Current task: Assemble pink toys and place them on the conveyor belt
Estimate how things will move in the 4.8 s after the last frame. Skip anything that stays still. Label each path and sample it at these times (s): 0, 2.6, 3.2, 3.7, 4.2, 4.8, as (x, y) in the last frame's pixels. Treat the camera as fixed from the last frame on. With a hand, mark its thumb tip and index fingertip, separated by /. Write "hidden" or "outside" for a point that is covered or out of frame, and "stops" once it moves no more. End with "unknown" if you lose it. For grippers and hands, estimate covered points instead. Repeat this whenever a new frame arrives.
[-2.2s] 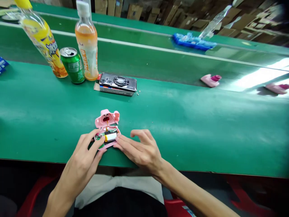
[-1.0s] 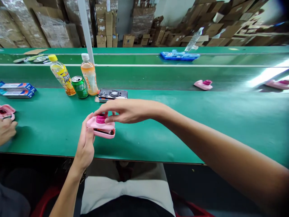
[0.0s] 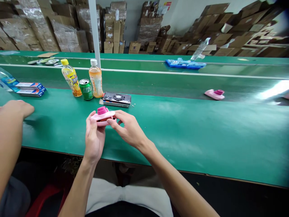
pink toy camera: (103, 116) (188, 91) stops
pink toy camera: (23, 106) (23, 106) (23, 106) (84, 131) (123, 143) (123, 143)
small silver battery: hidden hidden (57, 121) (73, 122) (110, 131) (109, 134)
yellow adhesive backing paper: hidden hidden (57, 120) (73, 122) (110, 131) (109, 134)
left hand: (94, 115)/(99, 111) (127, 99)/(128, 107) (53, 117)/(56, 122) (72, 121)/(72, 127) (109, 128)/(108, 136) (112, 132)/(108, 139)

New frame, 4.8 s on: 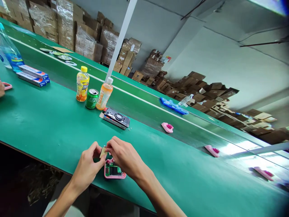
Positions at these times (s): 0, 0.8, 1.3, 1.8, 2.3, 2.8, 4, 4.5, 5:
pink toy camera: (114, 169) (114, 169) (114, 169) (114, 169) (117, 155) (116, 160) (115, 163) (116, 160) (116, 143)
small silver battery: (103, 153) (101, 150) (102, 150) (106, 158) (113, 166) (118, 165) (118, 169) (117, 166) (117, 149)
yellow adhesive backing paper: (103, 153) (101, 155) outside hidden hidden hidden hidden hidden hidden
left hand: (106, 152)/(100, 158) (108, 154)/(108, 143) (104, 149)/(103, 142) (107, 163)/(107, 147) (113, 172)/(114, 163) (110, 163)/(115, 162) (110, 174)/(116, 165) (110, 173)/(113, 159) (107, 135)/(110, 124)
right hand: (107, 148)/(107, 150) (108, 153)/(106, 160) outside outside (115, 175)/(112, 168) (128, 172)/(121, 166) (140, 161)/(133, 163) (111, 151)/(121, 152) (124, 141)/(117, 139)

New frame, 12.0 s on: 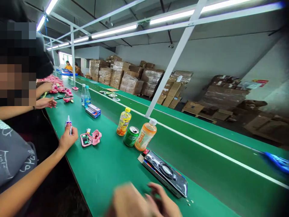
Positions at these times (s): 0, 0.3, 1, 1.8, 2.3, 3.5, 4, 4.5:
pink toy camera: (90, 139) (92, 137) outside outside stops
small silver battery: (89, 131) (93, 147) (108, 198) (114, 188) (114, 193) hidden (123, 209) outside

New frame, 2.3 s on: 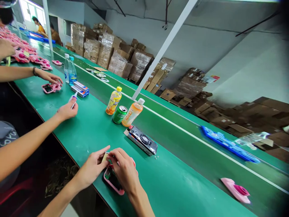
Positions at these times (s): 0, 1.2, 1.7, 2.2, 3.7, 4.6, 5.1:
pink toy camera: (113, 180) (113, 180) (113, 180) (113, 180) (117, 175) (112, 163) (121, 160)
small silver battery: (106, 158) hidden (115, 166) (115, 173) (113, 184) (106, 168) hidden

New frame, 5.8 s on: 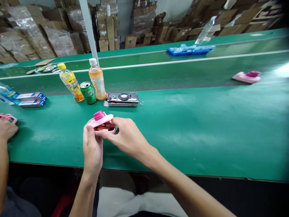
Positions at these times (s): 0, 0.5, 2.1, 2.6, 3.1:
pink toy camera: (102, 122) (107, 126) (171, 78) (179, 76) (179, 76)
right hand: (96, 133)/(103, 132) (108, 130)/(110, 130) (164, 83)/(170, 78) (131, 119)/(130, 113) (136, 122)/(129, 108)

